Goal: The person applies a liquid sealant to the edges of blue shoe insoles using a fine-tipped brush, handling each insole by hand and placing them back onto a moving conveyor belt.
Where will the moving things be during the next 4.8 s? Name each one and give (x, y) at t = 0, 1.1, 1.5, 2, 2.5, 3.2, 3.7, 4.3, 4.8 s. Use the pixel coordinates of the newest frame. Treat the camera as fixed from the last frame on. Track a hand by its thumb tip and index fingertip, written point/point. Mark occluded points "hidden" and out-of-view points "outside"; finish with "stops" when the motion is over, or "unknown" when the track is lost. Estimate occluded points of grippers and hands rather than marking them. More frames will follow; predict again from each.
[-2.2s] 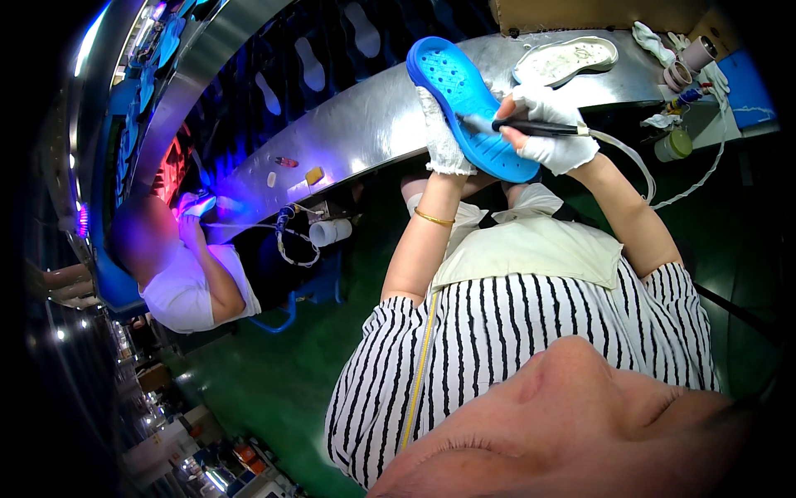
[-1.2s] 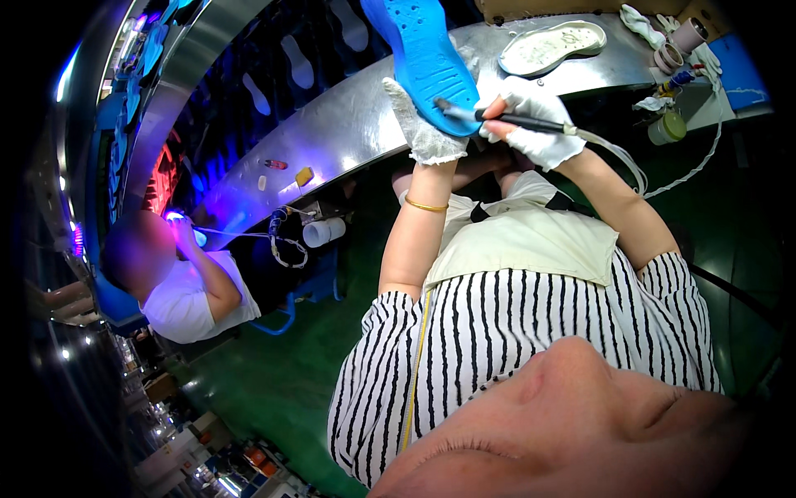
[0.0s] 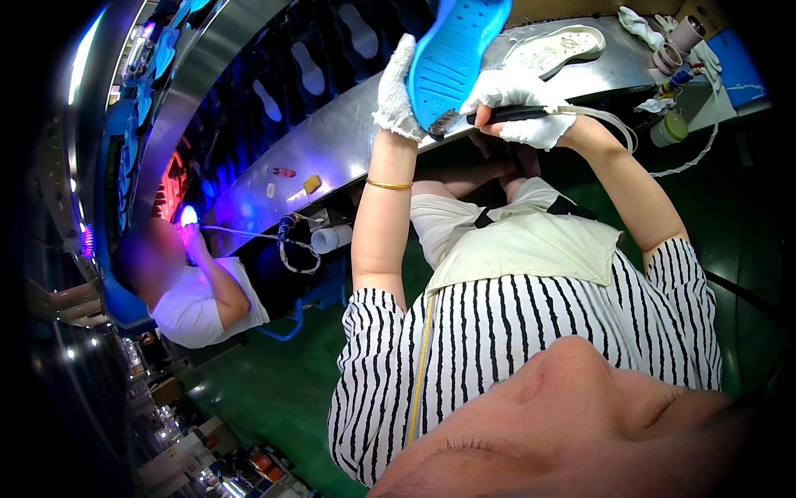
black-handled glue brush with hose: (504, 115) (521, 99) (520, 79) (566, 81) (608, 75) (633, 100) (650, 119) (641, 139) (645, 141)
blue shoe sole: (453, 54) (450, 69) (454, 80) (413, 34) hidden hidden hidden hidden hidden
left hand: (399, 41)/(444, 44) (409, 74)/(445, 60) (410, 88)/(453, 71) (351, 31)/(437, 16) unknown
right hand: (496, 130)/(489, 122) (491, 111)/(491, 107) (489, 85)/(492, 80) (540, 90)/(538, 75) (592, 73)/(593, 63) (580, 104)/(578, 97) (635, 116)/(638, 105) (626, 135)/(630, 128) (631, 143)/(636, 129)

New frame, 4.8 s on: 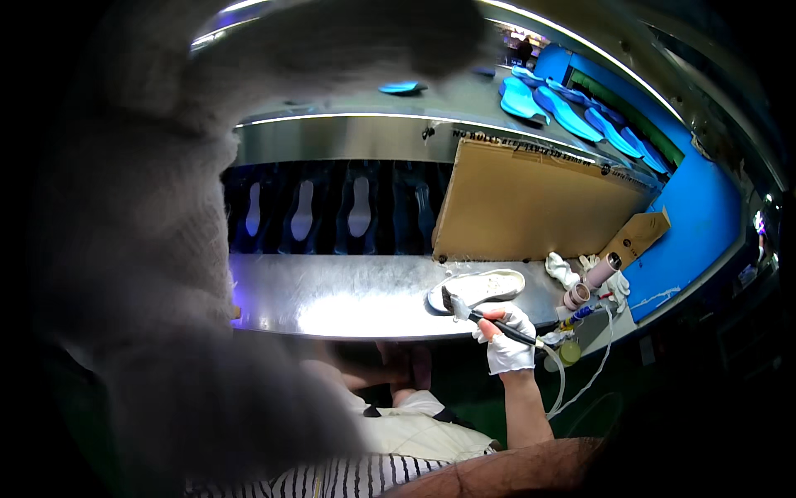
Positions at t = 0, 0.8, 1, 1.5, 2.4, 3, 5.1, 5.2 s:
black-handled glue brush with hose: (494, 325) (484, 322) (482, 322) (477, 336) (400, 350) (434, 372) (413, 340) (418, 342)
blue shoe sole: hidden (297, 82) (290, 87) (360, 377) (384, 354) (390, 367) (365, 302) (364, 298)
left hand: (294, 341)/(265, 70) (289, 108)/(287, 99) (264, 94)/(264, 76) (319, 291)/(384, 298) (342, 315)/(382, 313) (360, 351)/(398, 353) (366, 271)/(380, 275) (362, 269)/(374, 273)
right hand: (480, 326)/(487, 316) (470, 324)/(477, 318) (467, 322)/(474, 316) (461, 334)/(471, 324) (387, 351)/(392, 340) (419, 371)/(424, 367) (404, 350)/(404, 346) (406, 350)/(406, 346)

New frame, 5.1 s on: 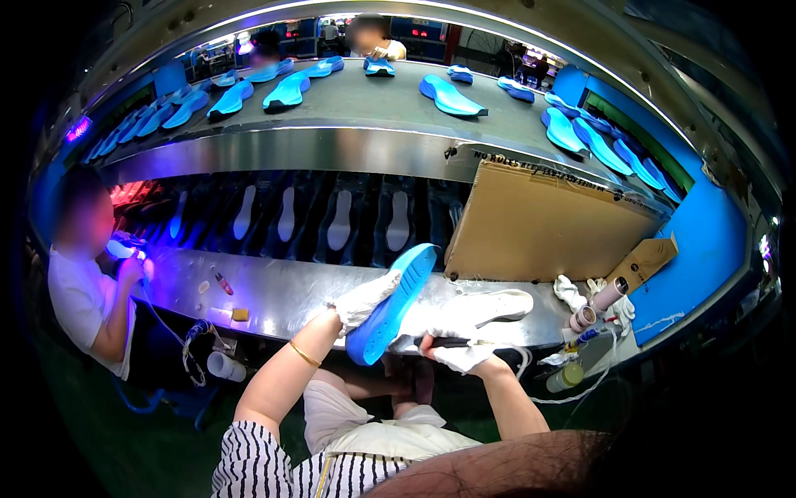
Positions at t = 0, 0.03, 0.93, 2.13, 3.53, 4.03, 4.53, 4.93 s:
black-handled glue brush with hose: (435, 342) (441, 345) (483, 330) (495, 329) (437, 359) (428, 369) (439, 362) (433, 365)
blue shoe sole: (391, 305) (390, 301) (403, 252) (413, 253) (406, 338) (394, 319) (410, 298) (398, 282)
left hand: (396, 275)/(406, 281) (392, 273)/(401, 278) (390, 294)/(386, 272) (370, 258)/(377, 263) (376, 315)/(412, 313) (363, 296)/(403, 295) (362, 303)/(417, 296) (350, 295)/(408, 282)
right hand: (427, 351)/(427, 348) (429, 352)/(429, 348) (473, 331)/(479, 324) (485, 331)/(492, 324) (421, 360)/(426, 348) (414, 370)/(417, 362) (425, 367)/(427, 358) (421, 367)/(422, 360)

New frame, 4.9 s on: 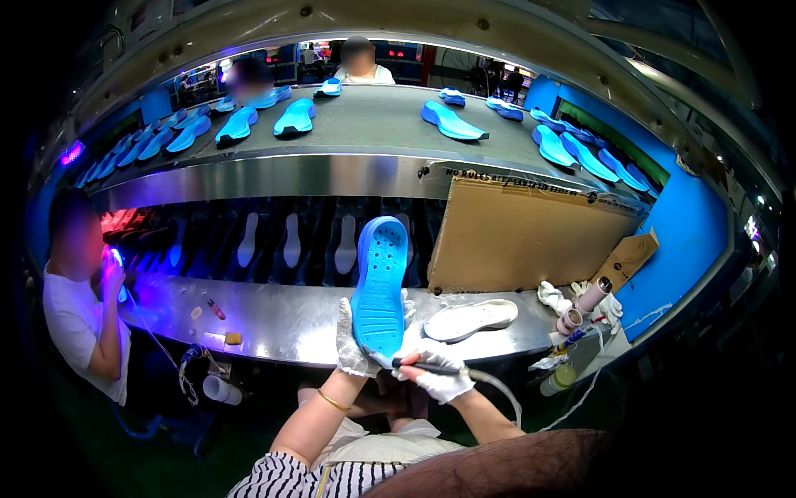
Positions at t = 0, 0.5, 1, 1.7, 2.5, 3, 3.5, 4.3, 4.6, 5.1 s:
black-handled glue brush with hose: (417, 365) (431, 368) (422, 354) (427, 356) (449, 296) (435, 333) (482, 344) (472, 350) (473, 352) (434, 364)
blue shoe sole: (379, 289) (388, 284) (420, 323) (408, 302) (406, 330) (388, 315) (394, 112) stops
blue shoe sole: (296, 117) (296, 117) (296, 117) (296, 117) (296, 117) (296, 117) (296, 117) (299, 129) (308, 318) (377, 399)
left hand: (337, 302)/(389, 289) (346, 284)/(397, 284) (398, 294)/(424, 310) (371, 292)/(411, 298) (375, 317)/(415, 316) (365, 300)/(385, 291) (362, 136)/(357, 117) (272, 136)/(275, 130) (230, 205)/(255, 251) (331, 346)/(391, 349)
right hand: (405, 367)/(406, 360) (415, 377)/(416, 369) (415, 367)/(413, 361) (409, 358)/(407, 352) (436, 298)/(439, 292) (430, 338)/(427, 330) (464, 345)/(470, 337) (458, 354)/(463, 344) (458, 354)/(463, 346) (421, 367)/(425, 362)

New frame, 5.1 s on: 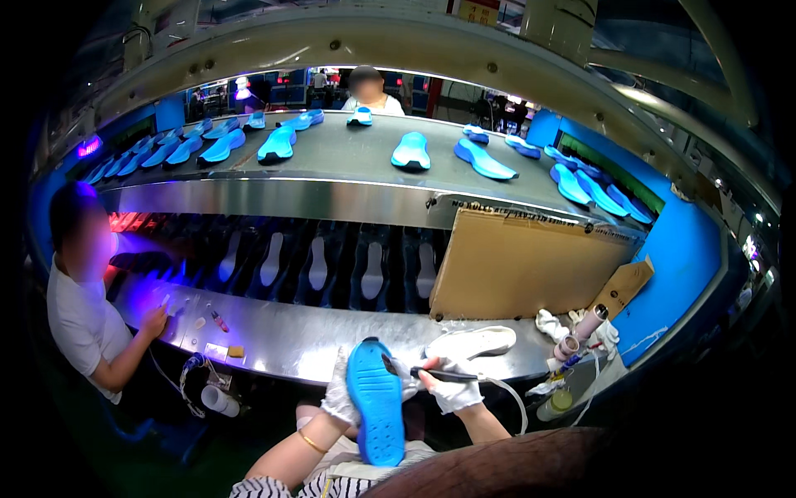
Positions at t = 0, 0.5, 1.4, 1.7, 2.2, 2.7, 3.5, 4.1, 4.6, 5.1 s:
black-handled glue brush with hose: (433, 372) (429, 374) (433, 402) (427, 395) (430, 389) (427, 391) (447, 369) (451, 363) (427, 403) (452, 376)
blue shoe sole: (377, 402) (398, 394) (391, 382) (376, 351) (379, 332) (401, 341) (384, 312) (402, 383) (396, 372) (395, 353)
left hand: (339, 350)/(394, 358) (359, 348)/(393, 350) (356, 367)/(401, 371) (331, 345)/(394, 341) (338, 337)/(398, 320) (402, 315)/(411, 326) (370, 296)/(385, 288) (386, 360)/(417, 363) (365, 348)/(403, 351) (347, 344)/(399, 337)
right hand: (421, 374)/(424, 370) (410, 380)/(414, 367) (420, 406)/(423, 403) (415, 398)/(419, 394) (418, 398)/(421, 390) (416, 400)/(415, 394) (437, 377)/(439, 374) (435, 364)/(442, 358) (414, 402)/(416, 390) (435, 383)/(435, 377)

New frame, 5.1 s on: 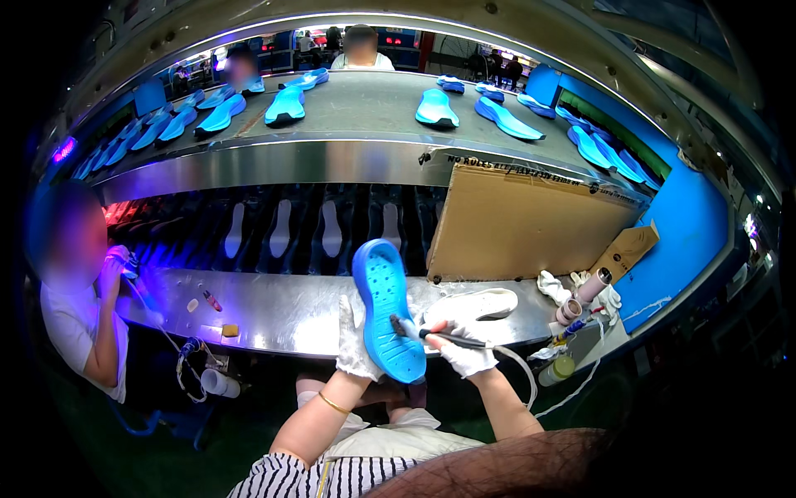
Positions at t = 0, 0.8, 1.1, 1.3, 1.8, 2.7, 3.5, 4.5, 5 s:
black-handled glue brush with hose: (444, 336) (430, 352) (430, 351) (429, 372) (418, 356) (458, 330) (452, 326) (513, 330) (496, 332)
blue shoe sole: (388, 311) (380, 280) (389, 275) (382, 270) (411, 296) (413, 322) (403, 318) (402, 160) (400, 106)
left hand: (339, 303)/(392, 295) (339, 291)/(389, 280) (347, 277)/(395, 273) (345, 268)/(396, 267) (390, 276)/(421, 295) (401, 294)/(427, 311) (371, 302)/(410, 305) (366, 130)/(415, 141) (297, 130)/(298, 121)
right hand: (426, 343)/(427, 337) (413, 362)/(414, 356) (414, 363)/(416, 355) (414, 379)/(415, 371) (413, 366)/(411, 358) (441, 346)/(439, 337) (433, 330)/(434, 324) (494, 328)/(502, 324) (481, 338)/(491, 330)

